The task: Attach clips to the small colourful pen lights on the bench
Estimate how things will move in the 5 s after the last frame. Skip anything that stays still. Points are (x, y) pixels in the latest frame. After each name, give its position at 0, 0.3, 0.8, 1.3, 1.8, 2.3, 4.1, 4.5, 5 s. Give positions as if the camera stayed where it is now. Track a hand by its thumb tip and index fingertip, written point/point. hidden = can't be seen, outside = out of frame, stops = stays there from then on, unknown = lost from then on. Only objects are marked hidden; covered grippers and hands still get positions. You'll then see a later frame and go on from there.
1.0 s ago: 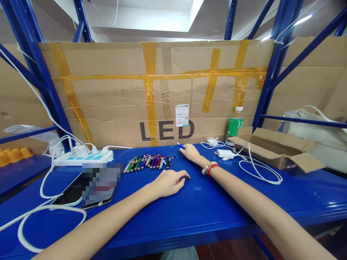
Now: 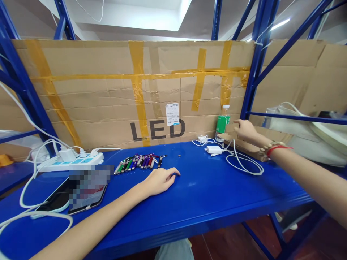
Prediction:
black pen light: (159, 163) (159, 163) (159, 163) (159, 163) (161, 162) (163, 161) (167, 166) stops
left hand: (174, 177)/(179, 176) (174, 176)/(180, 175) (174, 177)/(180, 176) (174, 176)/(180, 175) (162, 159)/(164, 158) (164, 160)/(166, 153) (169, 167)/(168, 164) stops
right hand: (235, 127)/(233, 124) (185, 150)/(182, 148) (193, 140)/(190, 139) unknown

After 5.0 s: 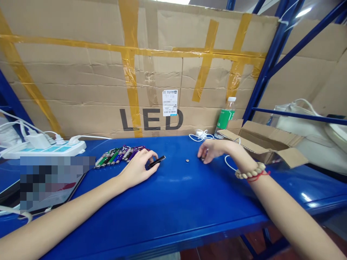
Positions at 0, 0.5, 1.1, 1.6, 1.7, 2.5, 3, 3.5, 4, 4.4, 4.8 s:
black pen light: (156, 162) (156, 162) (156, 162) (152, 157) (150, 155) (146, 160) (145, 160) (147, 160) stops
small metal keychain clip: hidden (181, 159) (183, 158) (174, 161) (173, 161) (160, 158) (160, 160) (165, 164) (166, 165) hidden hidden
small silver button battery: (188, 160) (176, 163) (175, 163) hidden hidden hidden hidden hidden hidden hidden hidden
left hand: (158, 164)/(158, 160) (158, 165)/(158, 161) (158, 164)/(159, 160) (155, 159)/(159, 151) (153, 157)/(158, 147) (158, 159)/(151, 159) (154, 155)/(151, 158) (156, 156)/(152, 160) (157, 158)/(153, 162) (158, 159)/(154, 163) (157, 158)/(154, 160)
right hand: (205, 165)/(199, 159) (179, 156)/(177, 157) (202, 153)/(198, 153) (179, 165)/(176, 160) (179, 164)/(176, 163) (163, 161)/(160, 160) (160, 162)/(155, 153) (159, 165)/(153, 156) (160, 166)/(159, 166) (160, 163)/(161, 167) (161, 160)/(159, 163)

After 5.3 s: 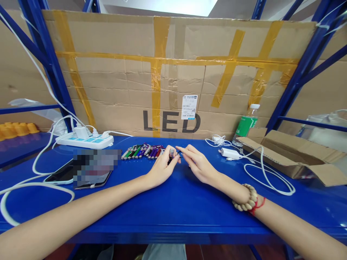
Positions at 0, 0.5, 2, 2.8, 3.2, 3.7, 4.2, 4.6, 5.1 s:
small metal keychain clip: hidden (179, 155) (179, 156) (178, 156) (177, 156) (182, 162) hidden hidden hidden
left hand: (180, 155)/(176, 158) (181, 160)/(173, 157) (173, 157)/(173, 155) (181, 155)/(173, 154) (176, 151)/(171, 153) (178, 155)/(174, 157) stops
right hand: (185, 156)/(174, 148) (184, 155)/(174, 145) (179, 161)/(175, 157) (189, 156)/(175, 149) (182, 158)/(175, 147) (179, 164)/(177, 162) (181, 161)/(182, 168) (180, 162)/(174, 153) (181, 161)/(180, 161)

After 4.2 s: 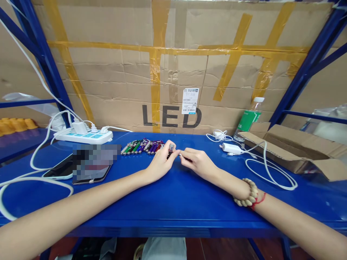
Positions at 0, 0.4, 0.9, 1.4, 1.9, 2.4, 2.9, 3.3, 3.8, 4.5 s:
small metal keychain clip: hidden hidden hidden (178, 147) (179, 145) (194, 150) stops
small silver button battery: hidden hidden hidden hidden hidden hidden hidden (178, 160) (181, 150) hidden
left hand: (179, 150)/(174, 153) (176, 148)/(173, 151) (178, 151)/(173, 154) (179, 150)/(174, 150) (184, 157)/(175, 152) (180, 161)/(173, 150) (180, 157)/(172, 151) (174, 144)/(174, 153) (183, 155)/(182, 154) (182, 154)/(181, 155)
right hand: (181, 156)/(182, 163) (180, 157)/(174, 148) (181, 156)/(180, 157) (183, 151)/(178, 149) (183, 149)/(177, 145) (197, 150)/(194, 150) (193, 153)/(192, 153) (192, 154)/(195, 154) (183, 151)/(180, 150) (181, 153)/(180, 155)

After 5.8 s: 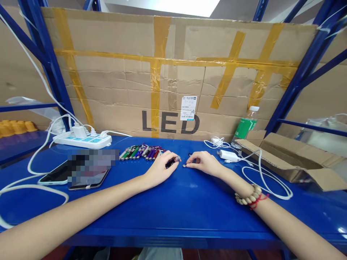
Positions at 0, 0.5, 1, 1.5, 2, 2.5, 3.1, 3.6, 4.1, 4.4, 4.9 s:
black pen light: (171, 162) (171, 163) (170, 161) (169, 158) (174, 160) (168, 154) (169, 158) (169, 159) (170, 158) (173, 157) (176, 159)
small silver end cap: (184, 165) (184, 165) (183, 165) (183, 165) (179, 166) (175, 166) (176, 168) (176, 168) (179, 161) (180, 156) (181, 157)
left hand: (178, 161)/(181, 163) (180, 162)/(182, 164) (178, 160)/(179, 163) (176, 157)/(177, 161) (178, 161)/(177, 169) (173, 154)/(176, 150) (176, 157)/(180, 154) (175, 157)/(179, 155) (175, 157)/(180, 157) (176, 158)/(180, 158) (177, 160)/(182, 163)
right hand: (186, 165)/(187, 165) (180, 160)/(178, 160) (181, 156)/(178, 157) (183, 163)/(182, 164) (181, 158)/(179, 159) (179, 166)/(172, 165) (178, 168)/(178, 168) (178, 169)/(173, 169) (179, 170)/(179, 170) (182, 155)/(181, 156) (183, 158)/(181, 156)

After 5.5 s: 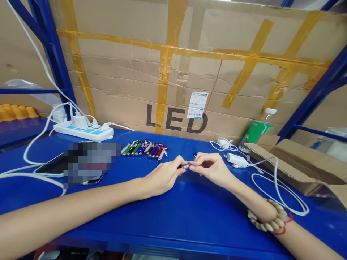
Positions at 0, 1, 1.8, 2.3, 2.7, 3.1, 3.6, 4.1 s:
small silver end cap: (188, 166) (192, 170) (189, 164) (188, 158) (187, 160) (188, 164) (189, 171) (188, 169)
left hand: (183, 169)/(185, 170) (185, 172)/(187, 173) (184, 167)/(191, 164) (182, 163)/(188, 161) (182, 163)/(189, 163) (183, 166)/(189, 167) (184, 173)/(186, 173) (183, 170)/(184, 171)
right hand: (189, 167)/(194, 170) (191, 171)/(194, 175) (187, 165)/(193, 171) (188, 159)/(189, 159) (188, 164)/(185, 162) (189, 168)/(190, 169) (189, 173)/(192, 177) (187, 169)/(197, 175)

